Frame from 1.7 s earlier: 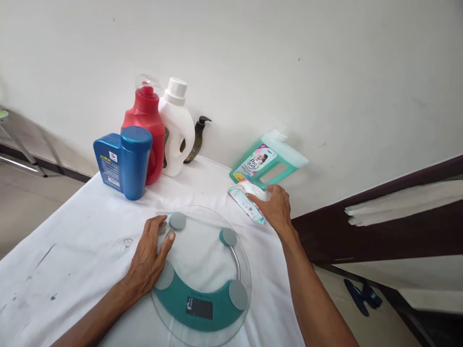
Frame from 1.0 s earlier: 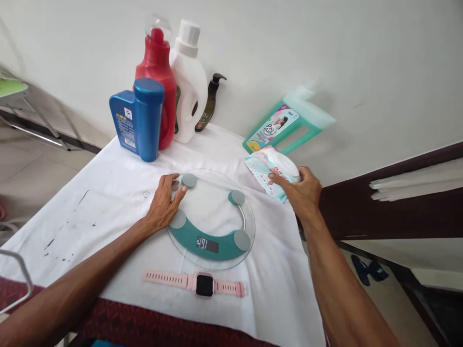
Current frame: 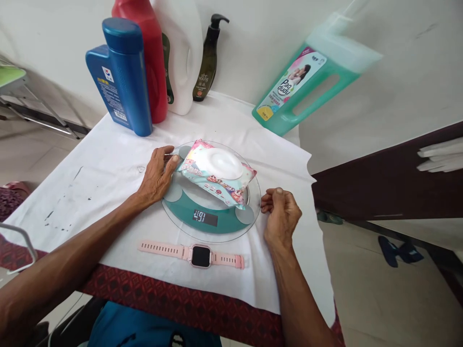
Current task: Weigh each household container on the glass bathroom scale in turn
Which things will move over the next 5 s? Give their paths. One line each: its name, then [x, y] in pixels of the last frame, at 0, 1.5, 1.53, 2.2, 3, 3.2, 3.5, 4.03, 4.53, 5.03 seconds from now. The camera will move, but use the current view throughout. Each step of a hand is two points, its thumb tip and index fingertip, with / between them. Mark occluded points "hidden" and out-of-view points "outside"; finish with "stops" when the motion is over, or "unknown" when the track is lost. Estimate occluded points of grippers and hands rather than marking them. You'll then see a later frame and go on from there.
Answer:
pack of wet wipes: [217, 173] [214, 170] [213, 170] [216, 128] [191, 119] stops
green translucent detergent jug: [311, 79] [311, 79] [311, 79] [311, 79] [311, 79] [311, 79] [307, 81] [341, 85] [275, 116] [289, 112]
right hand: [281, 188]/[269, 195] [211, 190]/[241, 145] [207, 189]/[235, 145] [206, 132]/[222, 120] [256, 103]/[281, 96] [308, 85]/[335, 89] [315, 63]/[321, 79] [340, 80]/[363, 105] [274, 133]/[293, 166] [364, 173]/[298, 168]

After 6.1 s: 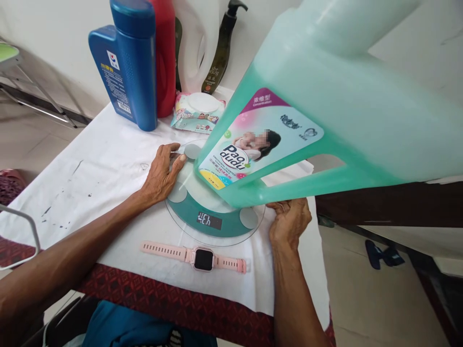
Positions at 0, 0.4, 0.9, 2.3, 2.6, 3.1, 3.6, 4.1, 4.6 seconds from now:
pack of wet wipes: [198, 113] [198, 113] [198, 113] [198, 113] [198, 113] [192, 114] [229, 155] [236, 177] [236, 177]
green translucent detergent jug: [318, 114] [297, 133] [296, 101] [96, 71] stops
left hand: [185, 155]/[181, 150] [194, 173]/[183, 149] [172, 226]/[158, 190] [170, 210]/[160, 177] [185, 177]/[177, 155] [186, 173]/[181, 151] [180, 166]/[177, 152] [182, 165]/[177, 153] [186, 166]/[179, 153]
right hand: [303, 191]/[286, 195] [373, 166]/[308, 181] [380, 123]/[393, 181] [192, 122]/[211, 121] [190, 132]/[207, 92] [192, 126]/[200, 105] [221, 170]/[246, 147] [307, 191]/[292, 173] [306, 195]/[282, 186]

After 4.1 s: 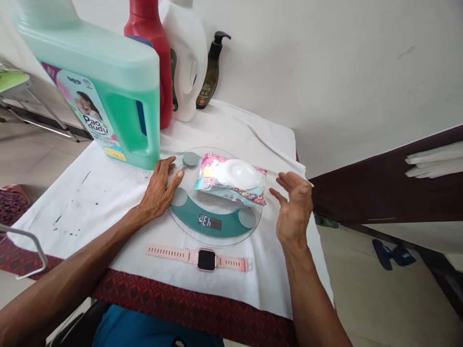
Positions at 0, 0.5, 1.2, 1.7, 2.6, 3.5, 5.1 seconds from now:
pack of wet wipes: [231, 179] [231, 179] [231, 179] [227, 177] [278, 116] [282, 93] [282, 93]
white detergent jug with green label: [187, 58] [187, 58] [187, 58] [187, 58] [187, 58] hidden [285, 132]
right hand: [295, 187]/[282, 173] [297, 192]/[276, 186] [299, 196]/[280, 186] [229, 195]/[238, 167] [268, 123]/[290, 117] unknown

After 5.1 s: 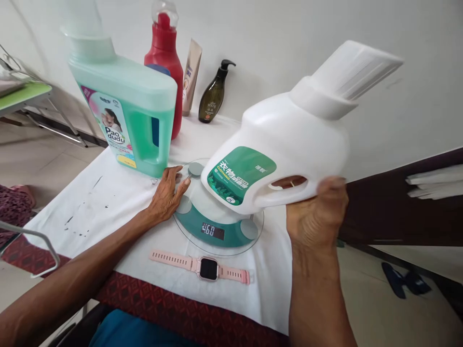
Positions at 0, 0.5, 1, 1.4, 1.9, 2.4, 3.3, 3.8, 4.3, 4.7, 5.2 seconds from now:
white detergent jug with green label: [286, 149] [288, 139] [288, 139] [288, 139] [267, 158] [308, 103] [281, 99] stops
dark olive pump bottle: [213, 94] [213, 94] [213, 94] [213, 94] [213, 94] [213, 94] [213, 94] [212, 96] [223, 123] [242, 169] [249, 167]
right hand: [341, 168]/[306, 183] [299, 198]/[277, 208] [292, 197]/[274, 210] [291, 198]/[275, 209] [287, 171]/[295, 195] [334, 87]/[333, 124] [278, 83]/[307, 79] [214, 73]/[217, 81] unknown

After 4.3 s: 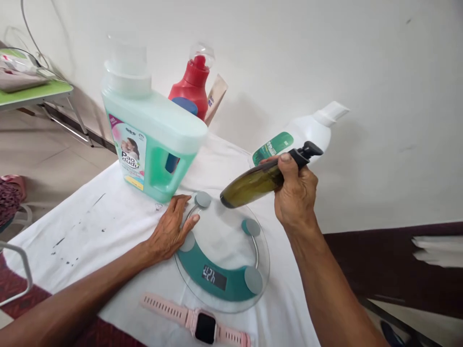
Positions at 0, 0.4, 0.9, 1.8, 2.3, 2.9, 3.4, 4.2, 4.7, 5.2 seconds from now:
dark olive pump bottle: [240, 161] [262, 225] [268, 223] [268, 223] [268, 223] [319, 209] [310, 179] [327, 178] stops
beige conditioner tube: [216, 98] [216, 98] [216, 98] [216, 98] [216, 98] [216, 98] [216, 98] [216, 98] [217, 95] [242, 120]

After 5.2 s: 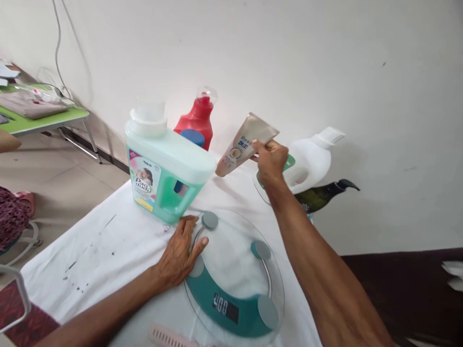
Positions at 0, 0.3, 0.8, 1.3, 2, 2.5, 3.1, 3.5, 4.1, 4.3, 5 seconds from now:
beige conditioner tube: [245, 145] [274, 197] [286, 232] [282, 216] [282, 216] [274, 231] [332, 205] [318, 200] [324, 198] stops
right hand: [252, 138]/[252, 144] [293, 196]/[295, 204] [300, 256]/[296, 250] [331, 295]/[296, 279] [316, 284]/[287, 273] [263, 255]/[270, 246] [327, 205]/[327, 209] [306, 200]/[318, 208] [203, 125]/[208, 131] [195, 126]/[205, 126] [199, 143]/[207, 146]

